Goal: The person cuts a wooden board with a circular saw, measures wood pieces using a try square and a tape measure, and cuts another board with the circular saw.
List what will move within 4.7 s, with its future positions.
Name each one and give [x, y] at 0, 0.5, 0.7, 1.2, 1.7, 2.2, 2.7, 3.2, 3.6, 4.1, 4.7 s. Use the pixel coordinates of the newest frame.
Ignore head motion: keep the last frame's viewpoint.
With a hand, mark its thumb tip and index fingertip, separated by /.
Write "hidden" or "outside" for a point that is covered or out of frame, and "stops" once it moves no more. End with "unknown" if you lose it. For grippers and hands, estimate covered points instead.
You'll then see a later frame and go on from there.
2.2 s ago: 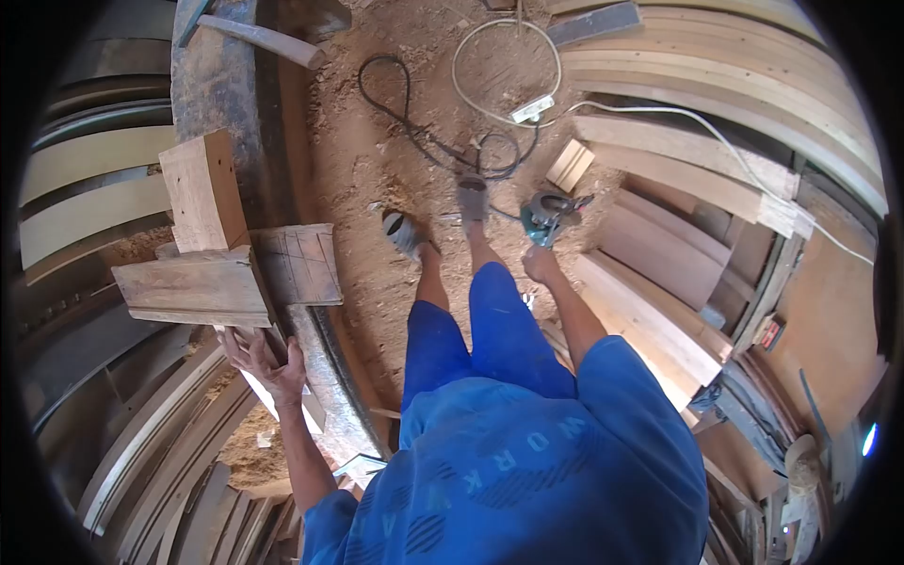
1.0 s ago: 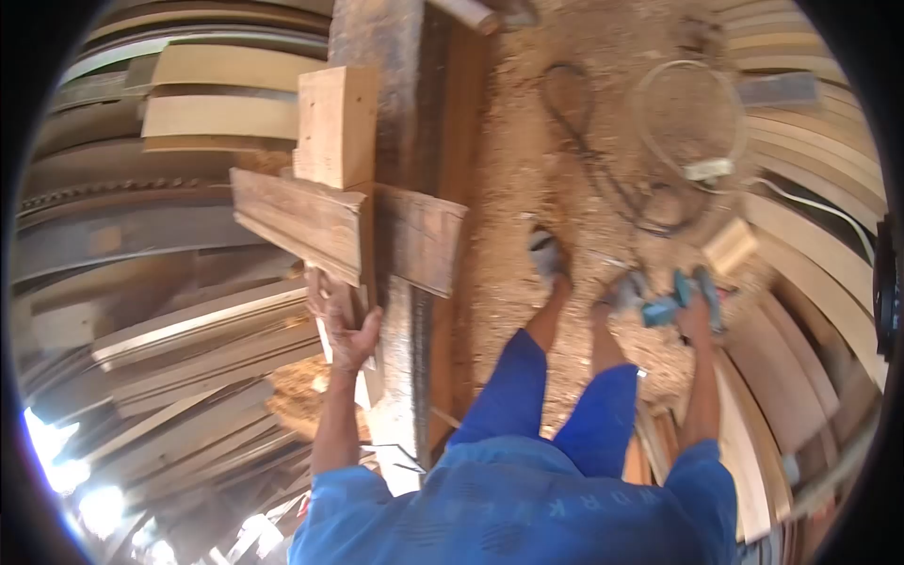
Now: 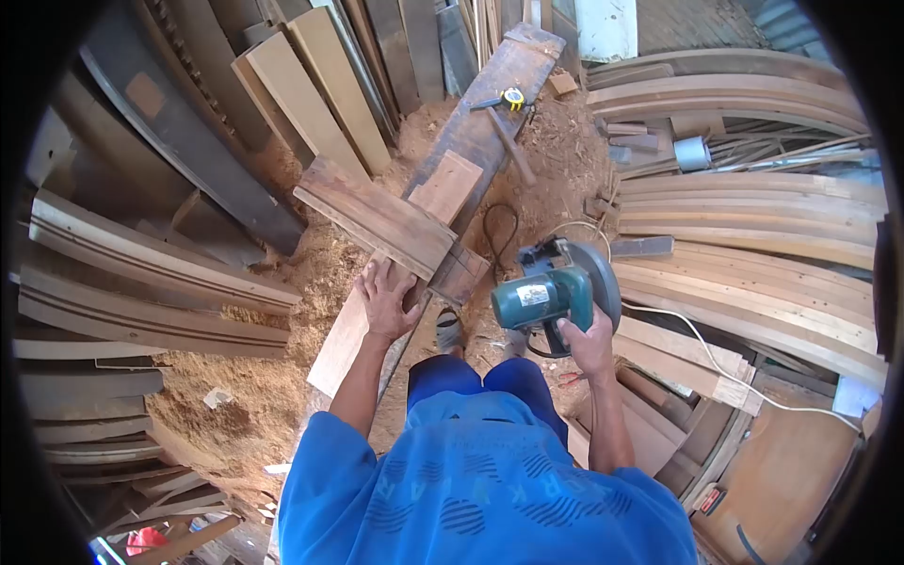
teal circular saw: [559, 294] [484, 259] [478, 260] [480, 258] [483, 256] [486, 258] [480, 260] [479, 256] [479, 257] [525, 263] [495, 261]
long pale wooden board: [370, 304] [371, 308] [366, 310] [373, 306] [373, 306] [373, 306] [373, 306] [376, 300] [377, 294] stops
left hand: [418, 307]/[414, 282] [418, 307]/[414, 281] [417, 309]/[414, 280] [436, 367]/[415, 358] [518, 457]/[518, 444] [482, 416]/[473, 410] [448, 336]/[407, 320] [414, 313]/[402, 283] stops
right hand: [559, 323]/[565, 309] [491, 294]/[497, 273] [485, 294]/[494, 274] [492, 288]/[494, 266] [495, 284]/[498, 263] [496, 281]/[495, 263] [490, 282]/[490, 263] [492, 289]/[493, 270] [489, 290]/[483, 272] [535, 288]/[531, 268] [502, 290]/[500, 275]

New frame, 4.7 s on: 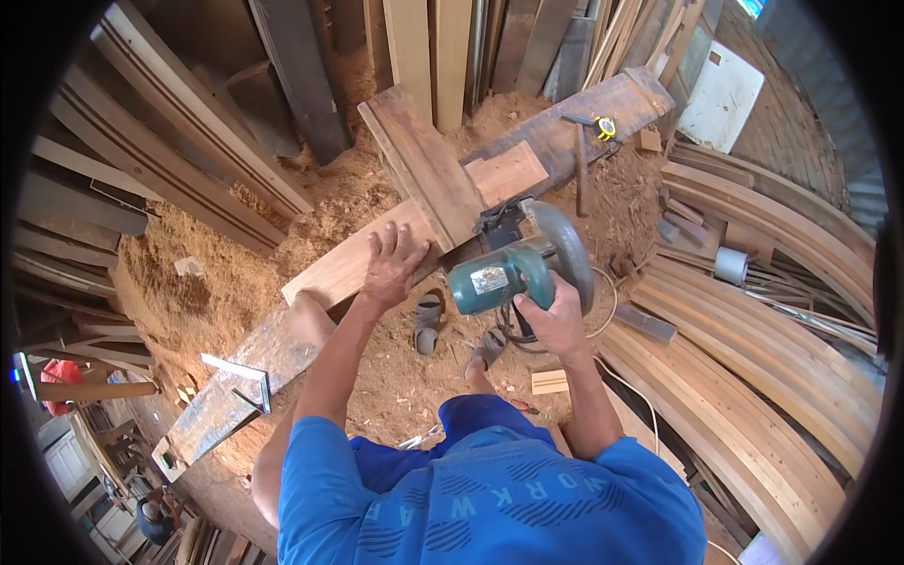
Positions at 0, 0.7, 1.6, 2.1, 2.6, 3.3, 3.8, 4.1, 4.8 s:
teal circular saw: [523, 266] [499, 264] [478, 254] [476, 248] [479, 251] [547, 272] [508, 257] [487, 253] [473, 246]
left hand: [412, 271]/[425, 242] [410, 280]/[390, 226] stops
right hand: [520, 297]/[523, 281] [499, 291]/[505, 277] [481, 291]/[485, 283] [478, 286]/[481, 273] [481, 289]/[483, 271] [548, 304]/[553, 290] [511, 296]/[517, 286] [492, 290]/[498, 281] [479, 286]/[485, 278]

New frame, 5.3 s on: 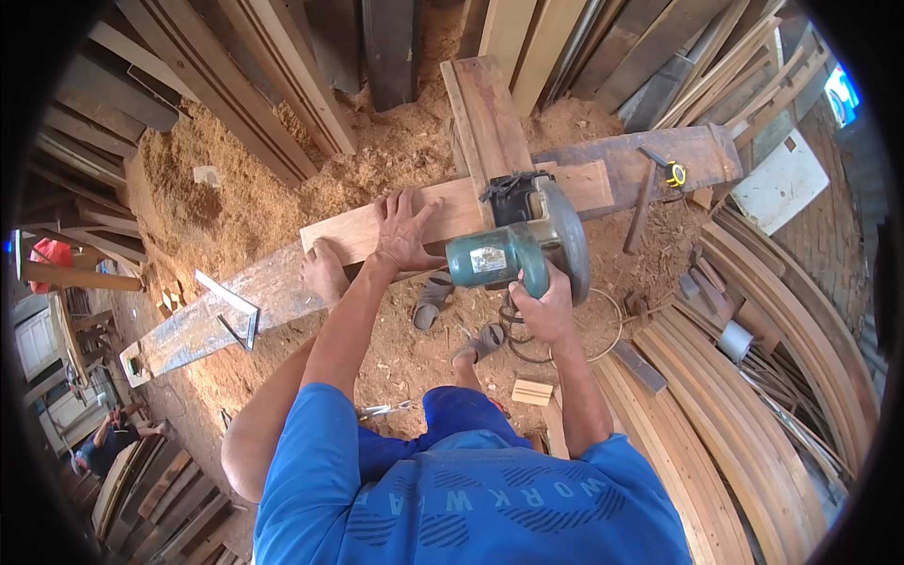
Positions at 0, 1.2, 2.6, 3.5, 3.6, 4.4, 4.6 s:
teal circular saw: [523, 242] [515, 220] [510, 199] [506, 191] [505, 188] [510, 164] [514, 159]
long pale wooden board: [435, 215] [430, 213] [416, 214] stops
right hand: [515, 284]/[522, 278] [510, 261]/[518, 255] [504, 234]/[509, 229] [501, 222]/[506, 217] [500, 218]/[504, 211] [492, 191]/[496, 181] [489, 183]/[491, 168]

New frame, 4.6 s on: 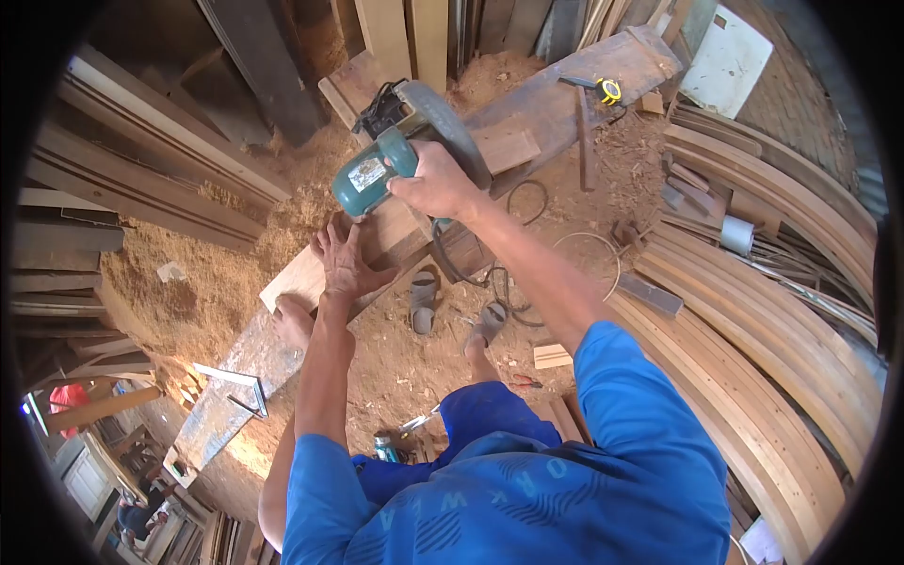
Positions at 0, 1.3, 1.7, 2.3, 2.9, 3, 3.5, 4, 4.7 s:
teal circular saw: [410, 150] [591, 357] [569, 382] [542, 404] [532, 391] [526, 389] [502, 370] [495, 358] [495, 358]
long pale wooden board: [353, 240] [357, 245] [358, 246] [359, 238] [357, 278] [357, 284] [348, 272] [340, 259] [366, 239]
left hand: [392, 272]/[362, 215] [356, 282]/[364, 233] [356, 282]/[362, 232] [347, 280]/[361, 232] [350, 271]/[369, 240] [354, 271]/[369, 238] [361, 275]/[356, 238] [340, 271]/[345, 232] [357, 285]/[361, 231]
right hand: [392, 186]/[391, 168] [583, 365]/[588, 361] [563, 383]/[568, 378] [528, 398]/[532, 396] [515, 385]/[516, 384] [508, 381]/[510, 381] [478, 362]/[489, 360] [485, 353]/[484, 353] [524, 152]/[553, 138]

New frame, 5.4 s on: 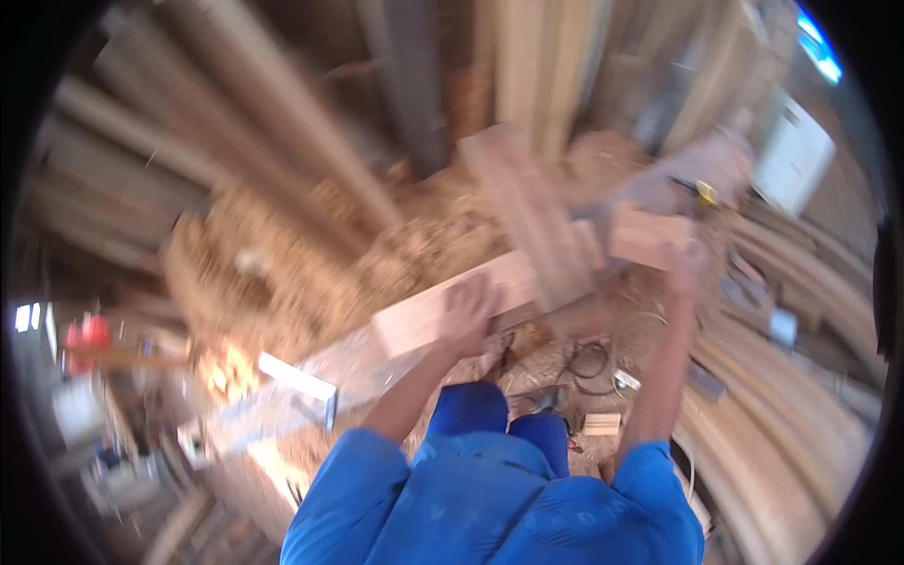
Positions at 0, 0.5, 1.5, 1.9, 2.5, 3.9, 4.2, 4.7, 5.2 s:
wooden saw guide jig: [530, 215] [530, 215] [542, 212] [544, 215] [631, 201] [625, 181] stops
long pale wooden board: [473, 297] [464, 302] [469, 301] [468, 299] [496, 286] [474, 297] stops
short wooden offcut block: [650, 237] [434, 228] hidden hidden hidden hidden [233, 347] stops
left hand: [489, 332]/[498, 282] [486, 341]/[493, 289] [487, 347]/[492, 291] [496, 344]/[491, 285] [504, 316]/[476, 264] [484, 354]/[465, 318] [430, 456]/[423, 437] [357, 477]/[359, 474] [297, 462]/[300, 457]
right hand: [664, 240]/[685, 230] [440, 211]/[431, 173] [557, 322]/[563, 328] [541, 296]/[550, 293] [658, 257]/[652, 258] [475, 324]/[476, 307] [379, 395]/[384, 381] [321, 409]/[328, 400] [254, 408]/[256, 397]

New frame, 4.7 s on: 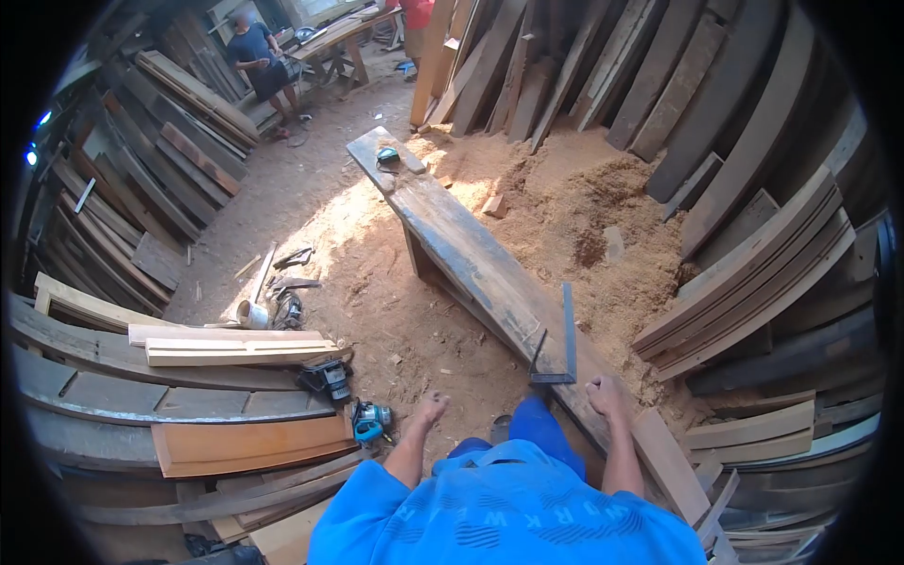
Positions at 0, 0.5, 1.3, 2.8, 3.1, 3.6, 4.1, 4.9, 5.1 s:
small wooden scrap block: hidden hidden [467, 198] [465, 219] [460, 233] [433, 174] [430, 175] hidden hidden
left hand: [449, 399]/[439, 393] [458, 331]/[454, 328] [501, 206]/[496, 197] [468, 220]/[463, 209] [470, 240]/[464, 232] [439, 182]/[432, 180] [458, 236]/[461, 238] [452, 156]/[453, 148] [502, 182]/[509, 171]
right hand: [588, 385]/[590, 386] [524, 281]/[530, 280] [515, 240]/[525, 247] [516, 253]/[523, 252] [516, 253]/[522, 253] [517, 251]/[523, 250] [516, 255]/[521, 255] [518, 247]/[523, 254] [519, 242]/[522, 250]

